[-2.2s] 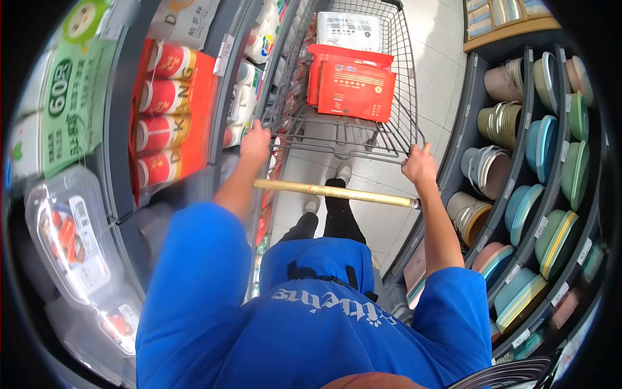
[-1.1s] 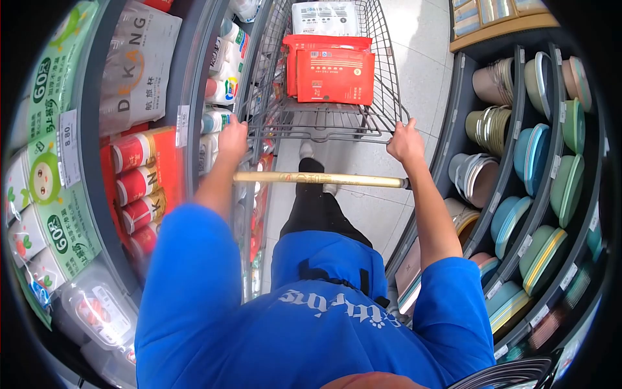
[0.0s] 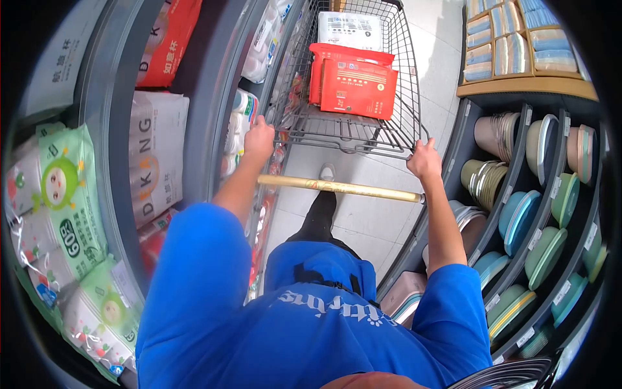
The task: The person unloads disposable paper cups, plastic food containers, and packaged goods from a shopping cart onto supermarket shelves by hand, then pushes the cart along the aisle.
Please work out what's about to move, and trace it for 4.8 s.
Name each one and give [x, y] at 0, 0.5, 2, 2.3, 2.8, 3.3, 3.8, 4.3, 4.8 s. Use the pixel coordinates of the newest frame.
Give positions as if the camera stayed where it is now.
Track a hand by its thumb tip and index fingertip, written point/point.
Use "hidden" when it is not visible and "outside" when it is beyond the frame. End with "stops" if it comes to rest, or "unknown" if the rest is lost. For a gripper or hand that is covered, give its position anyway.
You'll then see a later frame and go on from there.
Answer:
wire shopping cart: [350, 89] [357, 79] [357, 61] [350, 57] [338, 50] [332, 47] [343, 44] [355, 73] [355, 73]
white Dekang pack of plastic cups: [350, 31] [350, 31] [350, 31] [350, 31] [352, 37] [346, 32] [347, 12] [424, 98] [399, 231]
left hand: [264, 140]/[266, 133] [267, 133]/[268, 127] [265, 136]/[269, 126] [272, 137]/[268, 127] [266, 138]/[266, 126] [265, 140]/[265, 128] [269, 138]/[268, 130] [286, 145]/[282, 106] [287, 253]/[264, 243]
right hand: [414, 156]/[421, 148] [419, 152]/[424, 144] [402, 121]/[406, 90] [374, 45]/[382, 39] [370, 47]/[385, 48] [371, 40]/[375, 46] [352, 20]/[374, 20] [477, 158]/[471, 142] [505, 213]/[487, 178]

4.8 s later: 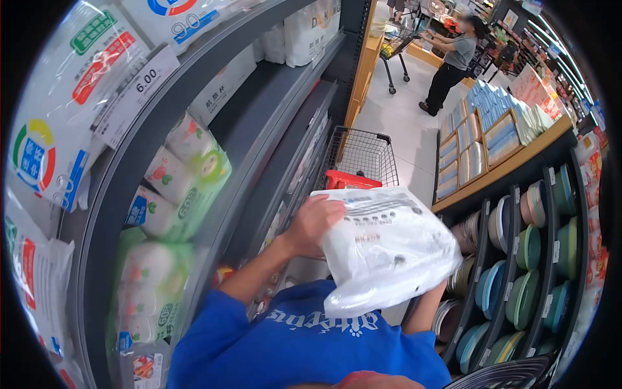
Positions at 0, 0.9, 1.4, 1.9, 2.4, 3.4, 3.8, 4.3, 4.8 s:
wire shopping cart: [358, 175] [358, 175] [358, 175] [358, 175] [365, 197] [371, 193] [372, 192] [365, 203] [348, 225]
white Dekang pack of plastic cups: [387, 246] [281, 51] [249, 72] [235, 74] [235, 70] [224, 75] stops
left hand: [341, 238]/[344, 215] [268, 92]/[231, 74] [231, 88]/[195, 96] [228, 88]/[187, 108] [245, 90]/[201, 86] [314, 246]/[310, 225] [314, 244]/[305, 236] [301, 254]/[295, 231] [286, 274]/[280, 262]
right hand: [452, 247]/[435, 232] [447, 231]/[441, 225] [435, 221]/[429, 216] [403, 235]/[405, 232] [383, 247]/[388, 245] [398, 257]/[404, 244] [406, 254]/[406, 247] [397, 267]/[398, 260] [385, 290]/[386, 279]

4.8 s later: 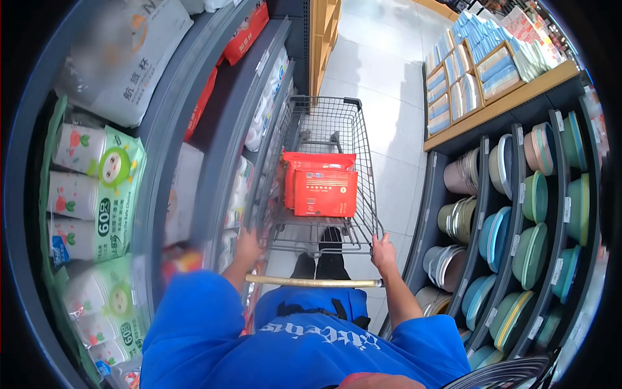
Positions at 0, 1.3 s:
wire shopping cart: [321, 181] [309, 260]
left hand: [261, 247]/[252, 234] [247, 297]/[243, 293]
right hand: [377, 250]/[377, 237] [359, 305]/[359, 293]

